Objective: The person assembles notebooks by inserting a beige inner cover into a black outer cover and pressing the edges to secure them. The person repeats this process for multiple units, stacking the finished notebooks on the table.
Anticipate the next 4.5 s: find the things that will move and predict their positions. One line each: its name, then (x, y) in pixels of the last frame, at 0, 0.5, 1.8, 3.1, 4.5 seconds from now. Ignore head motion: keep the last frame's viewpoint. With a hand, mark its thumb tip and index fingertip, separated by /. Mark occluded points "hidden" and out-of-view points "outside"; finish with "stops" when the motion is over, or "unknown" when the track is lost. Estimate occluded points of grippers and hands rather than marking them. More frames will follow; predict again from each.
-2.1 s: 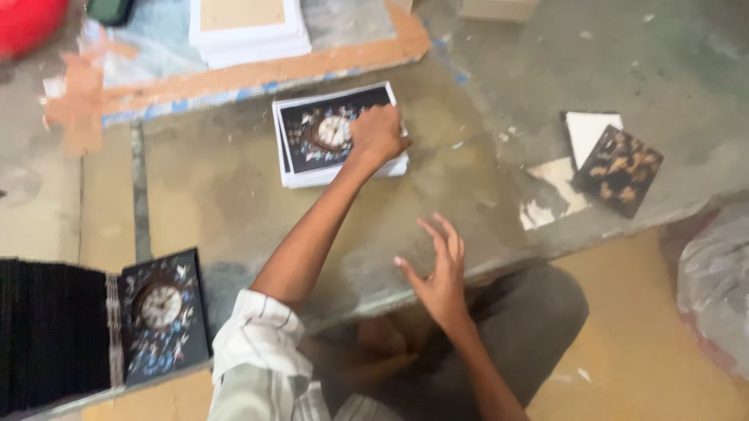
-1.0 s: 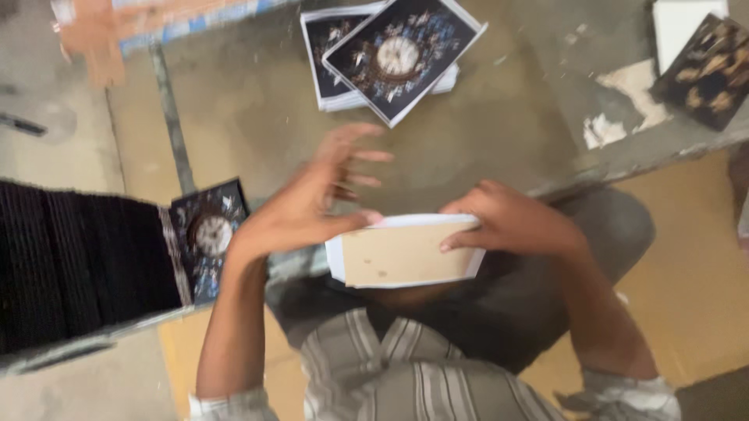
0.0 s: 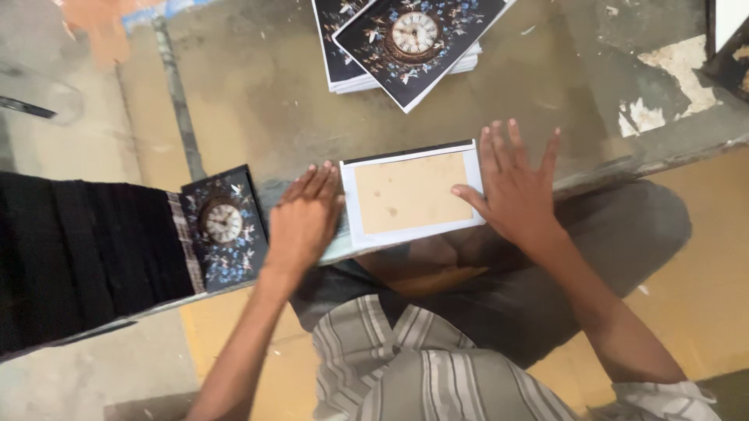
clock-print cover with beige board: (413, 195) (407, 203) (400, 265) (400, 211) (438, 231)
left hand: (343, 197)/(333, 165) (355, 202)/(311, 158) (380, 263)/(417, 195) (329, 234)/(329, 217) (404, 217)/(412, 201)
right hand: (453, 188)/(489, 129) (439, 214)/(488, 157) (451, 259)/(438, 245) (445, 215)/(474, 153) (496, 162)/(474, 187)

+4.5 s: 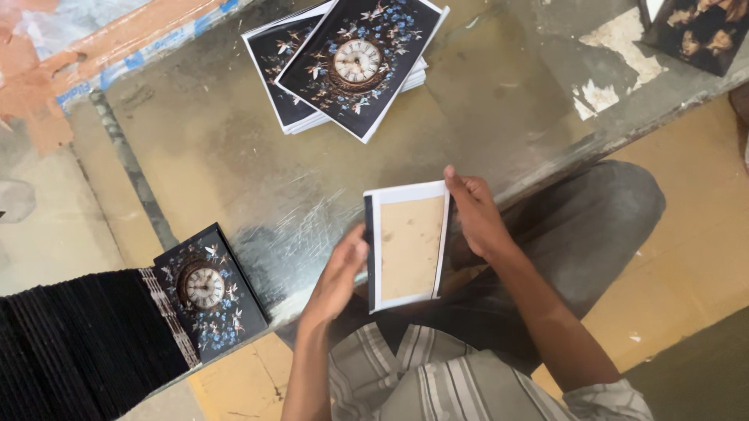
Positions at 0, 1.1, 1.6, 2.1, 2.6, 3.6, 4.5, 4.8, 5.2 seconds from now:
clock-print cover with beige board: (407, 247) (391, 245) (392, 247) (371, 263) (361, 268) (358, 266) (364, 267) (354, 263) (355, 190)
left hand: (370, 241)/(377, 222) (338, 203)/(351, 205) (352, 208)/(363, 207) (330, 222)/(340, 210) (338, 247)/(333, 211) (371, 155)/(350, 113) (423, 175)/(434, 153) (367, 183)/(347, 163) (279, 180)/(294, 200)
right hand: (451, 170)/(435, 196) (417, 188)/(414, 191) (417, 191)/(411, 191) (402, 218)/(391, 205) (380, 219)/(376, 199) (371, 255)/(384, 215) (371, 252)/(413, 183) (375, 286)/(383, 195) (419, 218)/(485, 154)

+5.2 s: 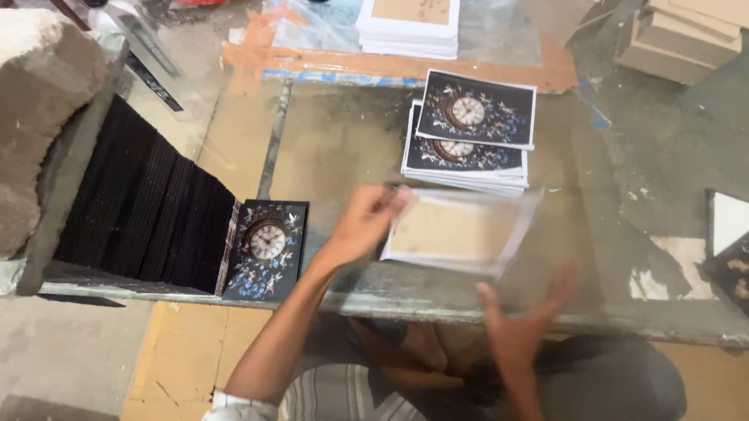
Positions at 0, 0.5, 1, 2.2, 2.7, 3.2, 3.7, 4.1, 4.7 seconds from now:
clock-print cover with beige board: (459, 229) (458, 250) (459, 259) (448, 289) (442, 287) (451, 294) (441, 279) (306, 241) (253, 280)
left hand: (413, 189)/(405, 211) (445, 239)/(454, 228) (434, 208)/(446, 219) (431, 269)/(444, 243) (465, 173)/(468, 161) (528, 215)/(540, 192) (472, 253)/(456, 242) (273, 258)/(241, 239) (303, 295)/(268, 258)
right hand: (483, 285)/(569, 264) (490, 235)/(495, 225) (524, 234)/(499, 236) (467, 267)/(481, 235) (450, 295)/(458, 256) (452, 294)/(514, 244) (443, 316)/(471, 262) (509, 285)/(584, 259) (549, 304)/(642, 300)

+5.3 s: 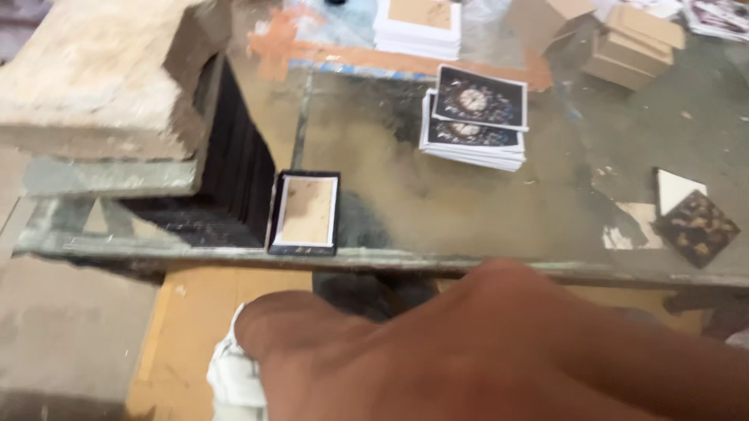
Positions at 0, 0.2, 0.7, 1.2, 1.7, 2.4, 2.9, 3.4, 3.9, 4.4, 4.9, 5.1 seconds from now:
clock-print cover with beige board: (481, 99) (481, 99) (481, 99) (486, 88) (563, 156) (464, 220) (461, 207) (456, 203) (470, 201) (487, 215) (490, 204) (481, 195)
left hand: (521, 377)/(547, 292) (562, 275)/(565, 210) (583, 148)/(581, 110) (467, 121)/(478, 93) (503, 160)/(505, 155) (437, 221)/(450, 208) (432, 195)/(451, 176) (420, 192)/(428, 185) (464, 173)/(450, 161) (459, 119)/(470, 134) (453, 191)/(479, 183) (450, 188)/(476, 174)
right hand: (501, 234)/(550, 206) (505, 231)/(549, 203) (517, 230)/(547, 207) (545, 198)/(566, 168) (660, 129)/(596, 118) (490, 217)/(487, 202) (485, 207)/(477, 188) (465, 218)/(502, 184) (457, 226)/(503, 178) (508, 235)/(500, 235) (506, 208)/(508, 191) (499, 203)/(499, 186)

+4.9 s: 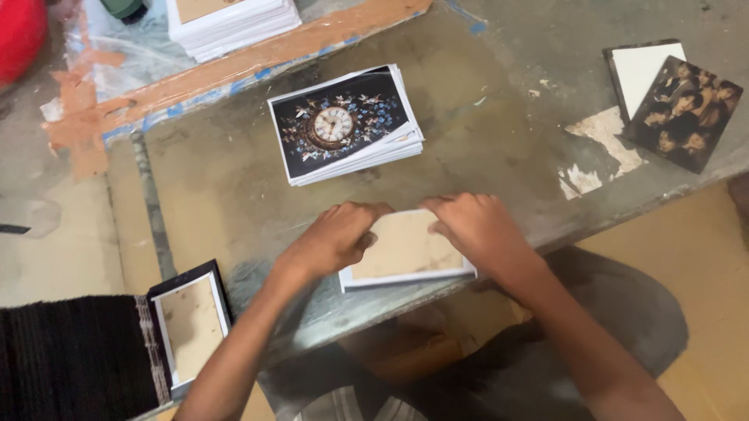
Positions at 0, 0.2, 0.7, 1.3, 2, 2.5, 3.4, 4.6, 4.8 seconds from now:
clock-print cover with beige board: (406, 247) (398, 231) (392, 241) (390, 232) (398, 242) (394, 239) (406, 273) (405, 279) (377, 296)
left hand: (363, 243)/(390, 216) (364, 230)/(386, 198) (359, 244)/(378, 218) (389, 252)/(387, 203) (335, 247)/(326, 213) (383, 218)/(366, 238) (357, 216)/(379, 237) (368, 230)/(375, 223) (353, 234)/(363, 227)
right hand: (433, 230)/(428, 207) (428, 219)/(420, 196) (403, 246)/(412, 201) (395, 261)/(408, 201) (435, 239)/(464, 216) (413, 269)/(457, 173) (439, 218)/(431, 221) (435, 224)/(431, 215) (417, 246)/(417, 232)

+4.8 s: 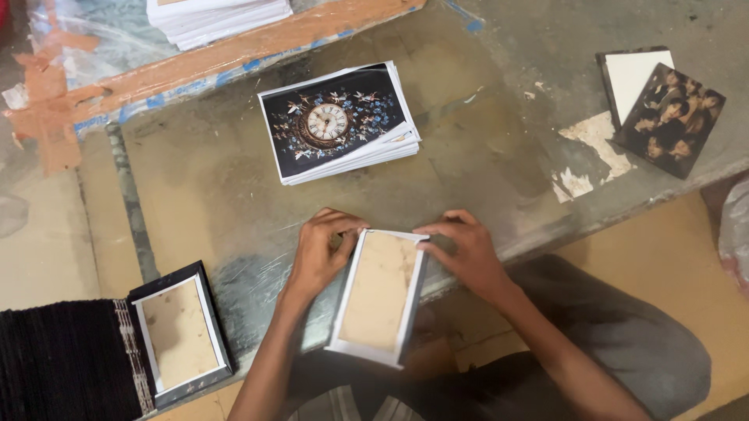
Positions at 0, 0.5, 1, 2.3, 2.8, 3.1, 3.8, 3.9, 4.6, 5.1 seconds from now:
clock-print cover with beige board: (379, 296) (375, 308) (376, 304) (374, 308) (397, 273) (423, 224) (394, 231) (395, 233) (368, 299) (373, 305)
left hand: (355, 231)/(365, 225) (372, 268)/(384, 242) (369, 263)/(384, 252) (464, 222)/(479, 192) (394, 235)/(392, 231) (388, 283)/(394, 238) (343, 198)/(364, 203) (351, 202)/(365, 203) (346, 249)/(350, 240) (358, 282)/(362, 251)
right hand: (421, 245)/(421, 231) (412, 267)/(414, 245) (398, 291)/(394, 246) (393, 279)/(462, 217) (434, 275)/(492, 208) (469, 219)/(470, 188) (442, 174)/(427, 180) (440, 178)/(426, 185) (403, 251)/(401, 241) (391, 284)/(389, 233)

